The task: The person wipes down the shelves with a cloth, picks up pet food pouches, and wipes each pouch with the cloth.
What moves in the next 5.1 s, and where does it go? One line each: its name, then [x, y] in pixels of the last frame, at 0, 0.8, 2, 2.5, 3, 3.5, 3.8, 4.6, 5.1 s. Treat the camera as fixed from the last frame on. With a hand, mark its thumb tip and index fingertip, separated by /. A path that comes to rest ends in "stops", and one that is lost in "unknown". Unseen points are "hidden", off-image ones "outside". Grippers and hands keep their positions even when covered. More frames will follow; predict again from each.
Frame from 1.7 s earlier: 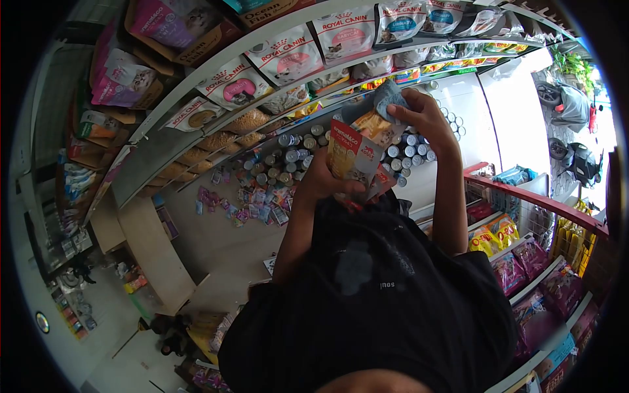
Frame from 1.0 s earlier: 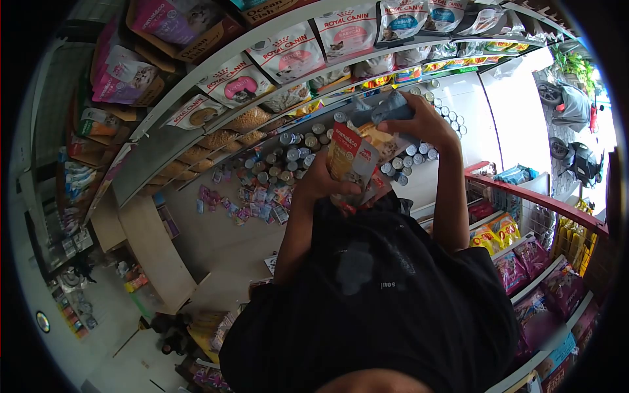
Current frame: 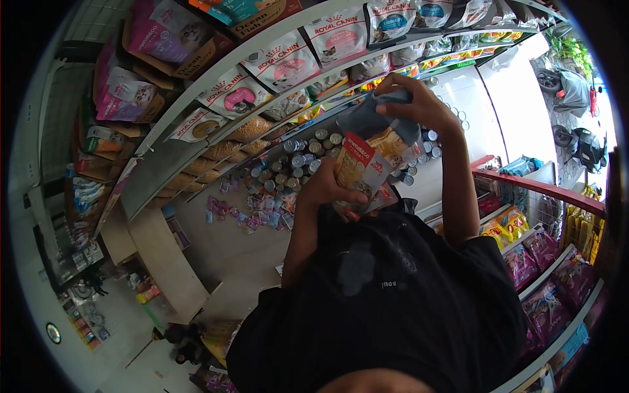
blue-gray cloth: [378, 111] [393, 133] [377, 106] [373, 99] [372, 97] [412, 74] [375, 85] [381, 91] [391, 96]
bunch of red and yellow pet food pouches: [362, 173] [366, 176] [365, 170] [360, 166] [358, 162] [348, 158] [344, 156] [338, 156] [336, 154]
red and yellow pet food pouch: [390, 145] [405, 159] [392, 139] [385, 135] [382, 130] [377, 116] [367, 117] [363, 117] [363, 114]
left hand: [359, 204]/[363, 174] [364, 208]/[366, 181] [372, 196]/[368, 171] [368, 198]/[366, 161] [370, 189]/[365, 157] [363, 185]/[356, 147] [361, 180]/[350, 141] [354, 181]/[347, 140] [351, 179]/[347, 146]
right hand: [381, 104]/[379, 90] [397, 145]/[384, 137] [372, 118]/[374, 107] [369, 113]/[369, 100] [369, 113]/[369, 93] [400, 68]/[395, 54] [369, 93]/[369, 91] [370, 96]/[372, 90] [382, 95]/[378, 92]

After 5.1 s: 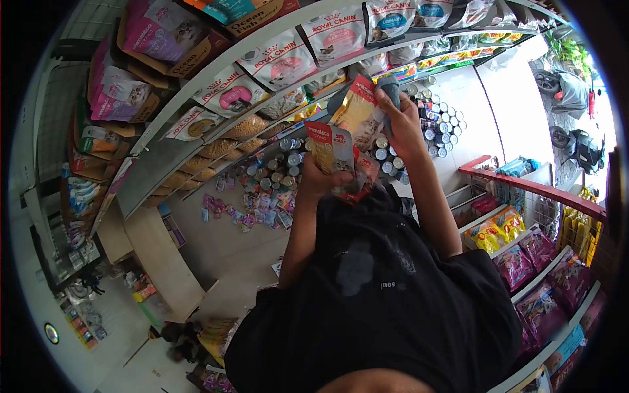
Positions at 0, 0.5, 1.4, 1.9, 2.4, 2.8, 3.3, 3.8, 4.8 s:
blue-gray cloth: [388, 96] [423, 123] outside [375, 17] [370, 99] [392, 179] [417, 180] [424, 190] [430, 136]
bunch of red and yellow pet food pouches: [332, 154] [335, 156] [345, 152] [338, 142] [328, 144] [338, 124] [410, 112] [388, 130] [363, 141]
red and yellow pet food pouch: [360, 114] [372, 115] outside outside hidden hidden hidden hidden hidden
red and yellow pet food pouch: hidden hidden hidden hidden hidden hidden hidden [399, 135] [399, 153]
left hand: [347, 180]/[343, 146] [355, 188]/[357, 141] [353, 177]/[361, 150] [342, 158]/[347, 139] [313, 141]/[324, 129] [356, 131]/[332, 116] [423, 122]/[386, 81] [397, 130]/[412, 109] [378, 158]/[385, 134]
right hand: [379, 95]/[376, 92] [433, 92]/[413, 102] outside outside [398, 89]/[387, 88] [404, 135]/[384, 133] [452, 127]/[417, 119] [419, 146]/[406, 151] [438, 128]/[421, 123]

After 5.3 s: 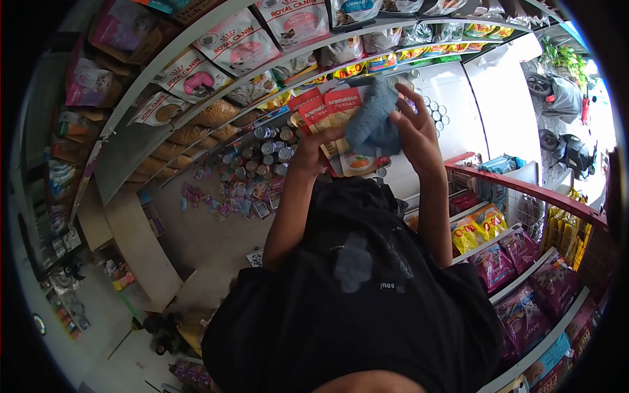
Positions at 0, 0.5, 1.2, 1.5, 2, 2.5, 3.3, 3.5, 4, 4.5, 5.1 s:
blue-gray cloth: [374, 122] [406, 110] [402, 117] [401, 114] [401, 119] [397, 88] [388, 122] [389, 126] [408, 144] [386, 92] outside
bunch of red and yellow pet food pouches: [313, 116] [325, 118] [335, 125] [336, 122] [342, 126] [324, 127] [323, 121] [320, 122] [305, 100] [272, 67] [316, 96]
red and yellow pet food pouch: [352, 135] [367, 137] [377, 138] [379, 136] [382, 150] [370, 128] [364, 124] [362, 127] [358, 98] [337, 40] outside
left hand: [336, 136]/[345, 109] [346, 143]/[355, 115] [342, 144]/[350, 114] [350, 150]/[357, 117] [349, 157]/[360, 122] [335, 149]/[340, 114] [339, 147]/[339, 112] [334, 147]/[334, 113] [322, 116]/[326, 90] [283, 81]/[293, 59] [312, 87]/[333, 62]
right hand: [402, 102]/[387, 95] [395, 107]/[391, 99] [406, 93]/[400, 93] [416, 88]/[404, 92] [397, 105]/[398, 99] [405, 83]/[397, 90] [395, 98]/[386, 107] [391, 101]/[386, 107] [413, 97]/[400, 99] [367, 48]/[361, 52] outside

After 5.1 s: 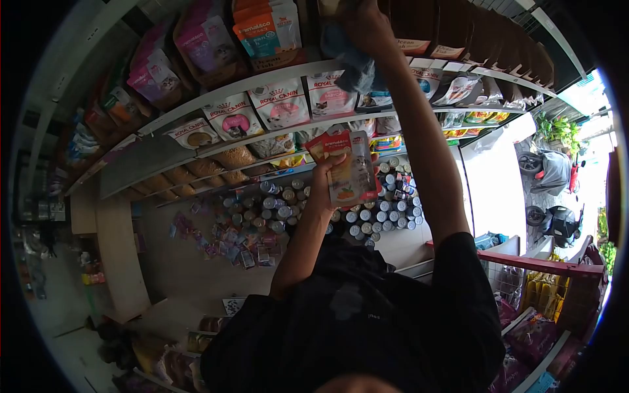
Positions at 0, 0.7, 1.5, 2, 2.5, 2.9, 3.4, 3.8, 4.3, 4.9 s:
blue-gray cloth: [351, 59] [351, 71] [396, 187] [386, 189] [418, 188] [400, 200] [425, 200] [414, 193] [392, 198] [374, 59]
bunch of red and yellow pet food pouches: [341, 165] [337, 166] [364, 171] [355, 179] [351, 186] [360, 193] [341, 184] [342, 182] [327, 169] [332, 173]
red and yellow pet food pouch: hidden hidden [378, 203] [371, 211] [385, 204] [385, 220] [379, 201] [378, 198] [370, 167] [337, 5]
left hand: [341, 158]/[359, 141] [336, 155]/[358, 144] [375, 191]/[380, 180] [365, 199]/[367, 182] [362, 208]/[364, 187] [370, 217]/[376, 193] [352, 205]/[353, 185] [357, 200]/[353, 179] [343, 176]/[342, 162] [331, 162]/[338, 152]
right hand: [350, 6]/[350, 5] [355, 36]/[351, 27] [410, 176]/[403, 172] [381, 193]/[379, 189] [424, 185]/[410, 184] [394, 201]/[396, 202] [449, 190]/[429, 183] [431, 183]/[416, 180] [388, 172]/[382, 165] [355, 5]/[357, 1]

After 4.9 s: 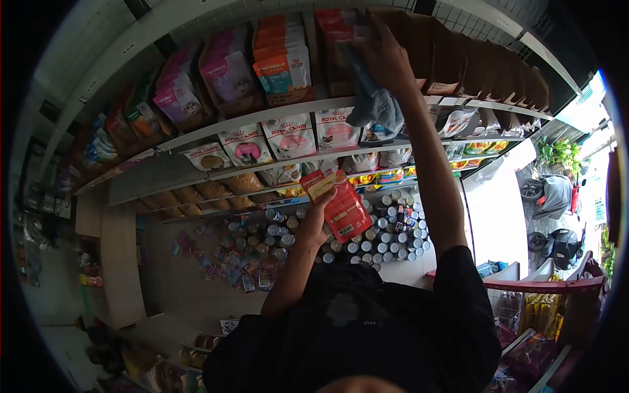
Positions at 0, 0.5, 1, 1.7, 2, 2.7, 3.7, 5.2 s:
blue-gray cloth: [374, 98] [370, 125] [368, 124] [375, 187] [385, 200] [370, 226] [399, 205] [387, 220]
bunch of red and yellow pet food pouches: [334, 201] [334, 199] [335, 203] [342, 212] [348, 215] [333, 206] [350, 204] [354, 205]
red and yellow pet food pouch: [343, 47] [342, 47] [347, 60] stops
left hand: [333, 191]/[340, 182] [331, 185]/[340, 178] [332, 189]/[339, 183] [337, 203]/[340, 198] [346, 203]/[350, 201] [331, 192]/[344, 194] [352, 210]/[357, 208] [362, 222]/[362, 212]
right hand: [358, 48]/[360, 44] [352, 80]/[355, 82] [353, 80]/[353, 82] [380, 186]/[375, 183] [403, 203]/[397, 195] [363, 231]/[371, 216] [419, 201]/[410, 194] [382, 212]/[386, 220]

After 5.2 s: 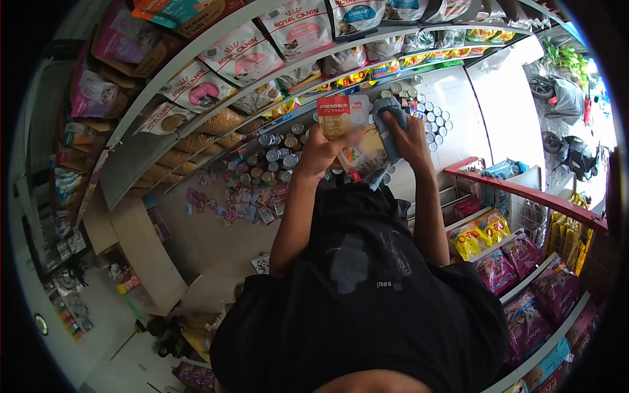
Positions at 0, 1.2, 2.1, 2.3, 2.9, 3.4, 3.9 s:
blue-gray cloth: [389, 128] [388, 136] [368, 144] [379, 143] [409, 112] [390, 128] outside
bunch of red and yellow pet food pouches: [341, 118] [304, 112] [304, 111] [307, 120] [348, 131] [331, 124] [314, 130]
red and yellow pet food pouch: [365, 154] [347, 134] [350, 121] [367, 120] [381, 111] [356, 82] outside
left hand: [357, 138]/[355, 125] [328, 125]/[320, 111] [324, 119]/[318, 109] [301, 114]/[315, 106] [337, 123]/[350, 123] [309, 115]/[331, 110] [289, 124]/[307, 116]
right hand: [380, 120]/[389, 128] [390, 119]/[383, 128] [371, 122]/[361, 123] [385, 118]/[377, 119] [420, 89]/[410, 91] [381, 79]/[378, 76] outside

